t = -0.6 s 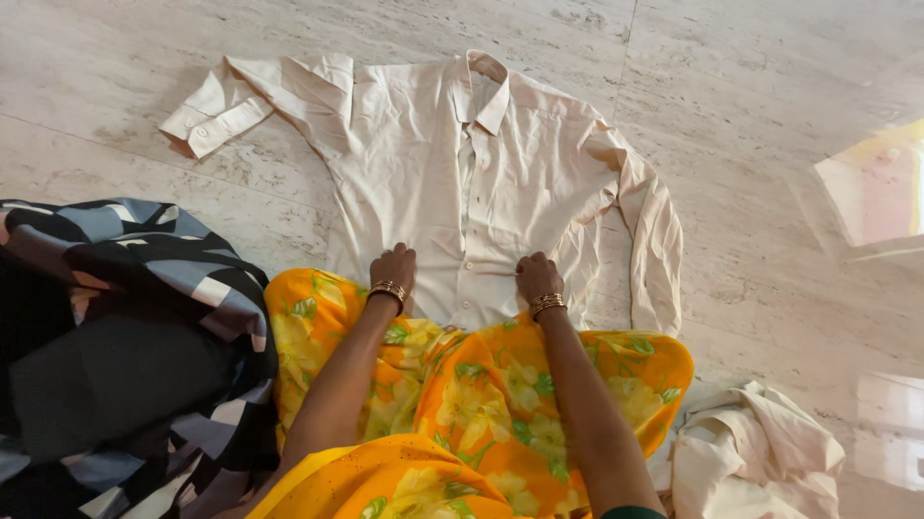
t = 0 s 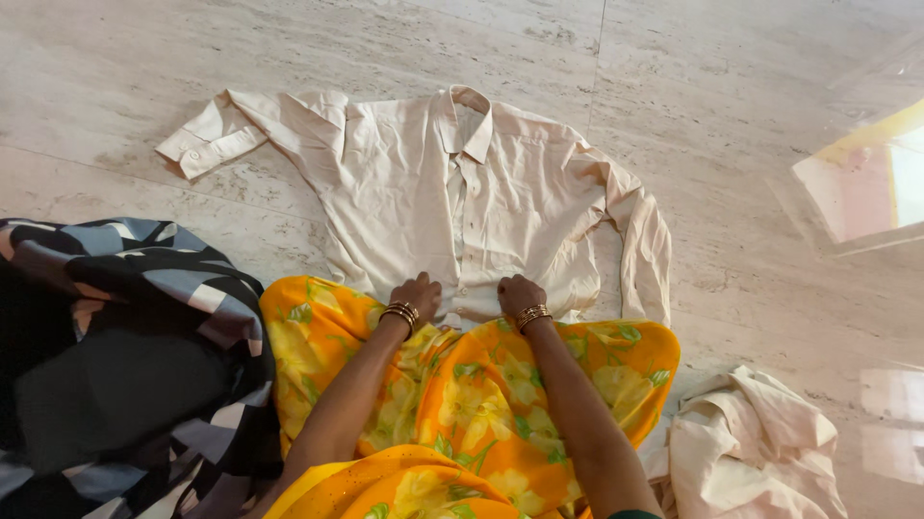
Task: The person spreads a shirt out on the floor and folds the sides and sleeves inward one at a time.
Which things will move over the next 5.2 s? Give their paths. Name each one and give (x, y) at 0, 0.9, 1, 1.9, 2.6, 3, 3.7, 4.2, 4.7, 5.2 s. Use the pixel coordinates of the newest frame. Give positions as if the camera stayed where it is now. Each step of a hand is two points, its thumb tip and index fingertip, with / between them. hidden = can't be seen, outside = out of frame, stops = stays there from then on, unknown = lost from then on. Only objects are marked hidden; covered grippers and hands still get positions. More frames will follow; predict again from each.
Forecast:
cream long-sleeved button shirt: (462, 211) (457, 193) (455, 191) (460, 177) (471, 203) (475, 203) (470, 203) stops
left hand: (435, 299)/(439, 289) (448, 304)/(476, 284) (447, 301)/(475, 282) (458, 306)/(472, 287) (465, 312)/(448, 321) (464, 265)/(465, 264) (464, 267)/(459, 269) (464, 270)/(460, 272) stops
right hand: (501, 287)/(503, 288) (454, 163)/(454, 170) (455, 161)/(456, 167) (474, 125)/(476, 104) (509, 313)/(511, 313) (478, 264)/(482, 261) (476, 270)/(480, 268) (477, 275)/(483, 272) (477, 272)/(476, 273) (474, 268)/(481, 265)

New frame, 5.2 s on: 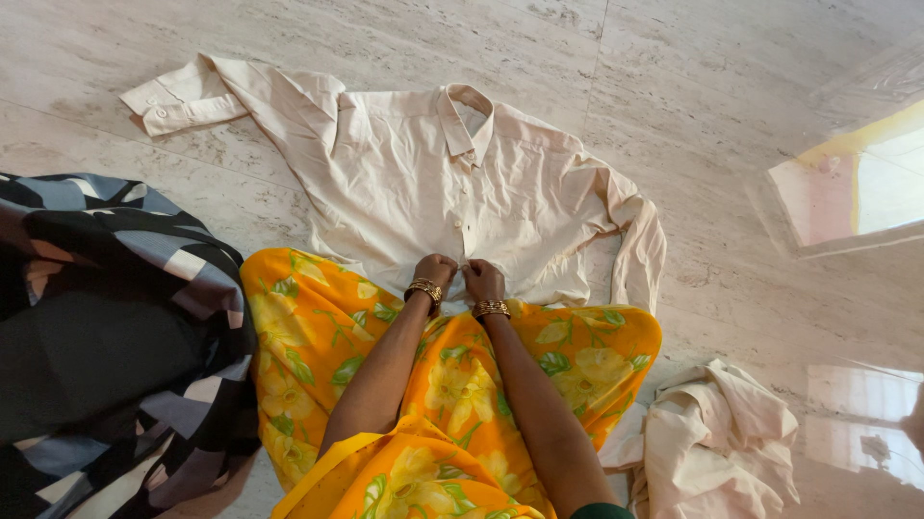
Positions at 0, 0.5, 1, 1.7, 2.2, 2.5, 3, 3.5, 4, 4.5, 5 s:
cream long-sleeved button shirt: (461, 196) (463, 198) (463, 197) (461, 197) (461, 197) (459, 209) (446, 221) (446, 207) (444, 204) (448, 204) (450, 216)
left hand: (453, 267)/(455, 271) (460, 264)/(456, 269) (456, 261)/(451, 264) (455, 263)/(445, 261) (455, 267)/(442, 260) (435, 298)/(429, 293) (430, 256)/(430, 255) (437, 252)/(435, 251) (430, 249)/(427, 249) (431, 252)/(431, 252) (436, 261)/(432, 259)
right hand: (463, 264)/(470, 261) (461, 268)/(463, 268) (461, 268)/(466, 265) (461, 265)/(464, 263) (466, 266)/(463, 268) (480, 307)/(478, 306) (456, 267)/(461, 265) (443, 258)/(452, 245) (437, 250)/(451, 243) (442, 255)/(440, 239) (444, 261)/(452, 262)

